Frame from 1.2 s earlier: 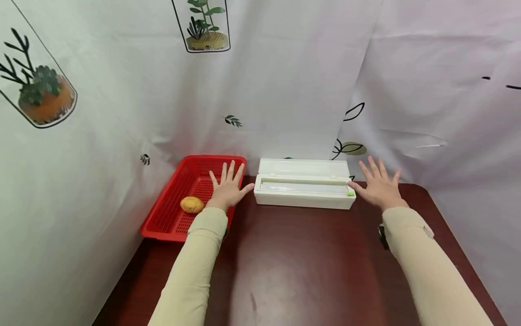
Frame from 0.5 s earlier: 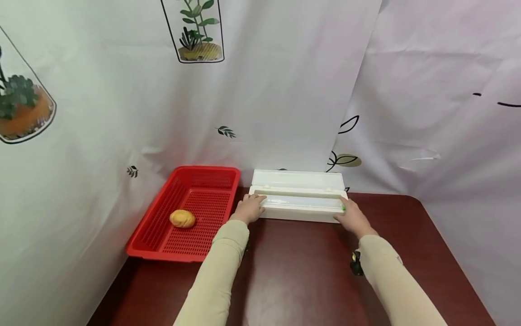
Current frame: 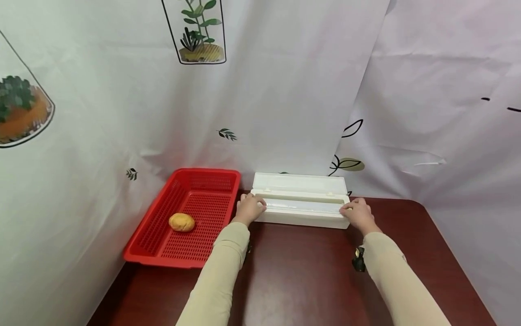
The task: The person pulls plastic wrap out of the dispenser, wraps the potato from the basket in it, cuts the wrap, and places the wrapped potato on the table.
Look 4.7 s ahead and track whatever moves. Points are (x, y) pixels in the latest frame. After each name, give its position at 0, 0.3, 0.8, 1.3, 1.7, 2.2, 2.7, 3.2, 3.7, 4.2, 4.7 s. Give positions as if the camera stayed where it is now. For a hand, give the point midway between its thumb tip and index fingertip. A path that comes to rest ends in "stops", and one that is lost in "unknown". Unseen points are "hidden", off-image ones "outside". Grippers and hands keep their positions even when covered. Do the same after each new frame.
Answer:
clear plastic wrap sheet: (301, 207) (301, 204) (300, 196) (301, 186) (303, 172) (304, 162) (305, 156) (305, 159) (303, 250) (298, 287) (302, 295)
left hand: (262, 208) (260, 202) (258, 185) (256, 165) (254, 146) (252, 125) (250, 114) (242, 120) (252, 278) outside outside
right hand: (341, 211) (341, 201) (345, 184) (352, 165) (359, 145) (371, 122) (385, 109) (394, 118) (357, 276) outside outside

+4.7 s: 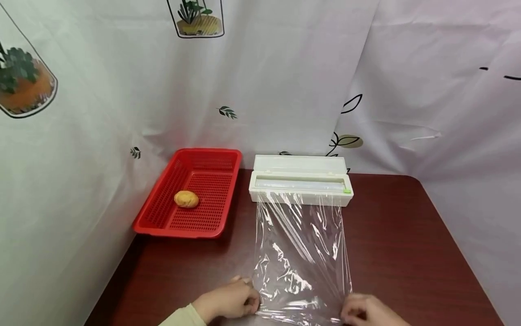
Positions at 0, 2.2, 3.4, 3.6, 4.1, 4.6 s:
yellow potato: (186, 199) hidden (243, 187) (261, 190) (298, 217) (301, 229)
clear plastic wrap sheet: (301, 260) (301, 242) stops
right hand: (343, 321) (360, 255) (356, 251) stops

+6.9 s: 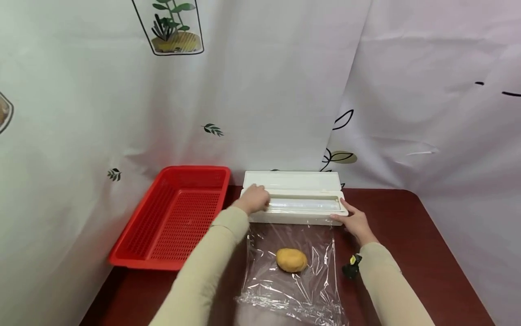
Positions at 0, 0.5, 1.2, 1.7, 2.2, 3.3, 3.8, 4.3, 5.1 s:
clear plastic wrap sheet: (291, 271) (291, 271) (291, 271) (300, 268) (299, 259) (298, 249) (297, 246) (298, 255) (299, 251)
green slide cutter: (265, 206) (243, 206) stops
left hand: (262, 212) (238, 204) (249, 214) (249, 295) (251, 273) (253, 221) (256, 213) (255, 259) (259, 252)
right hand: (335, 208) (336, 208) (344, 208) (342, 308) (346, 289) (342, 226) (338, 222) (336, 270) (335, 264)

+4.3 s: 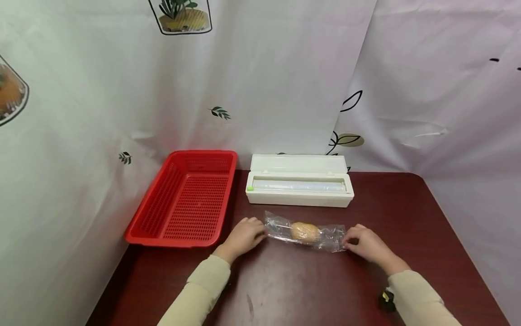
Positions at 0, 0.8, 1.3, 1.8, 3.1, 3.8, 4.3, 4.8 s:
yellow potato: (305, 233) (305, 228) (301, 225) (297, 239) (295, 235) (298, 236) (297, 228) (292, 222)
clear plastic wrap sheet: (305, 234) (306, 230) (304, 231) (297, 244) (297, 232) (300, 231) (300, 225) (295, 221)
left hand: (263, 237) (267, 231) (264, 210) (286, 231) (292, 229) (291, 231) (294, 236) (289, 229)
right hand: (342, 248) (341, 243) (331, 263) unknown

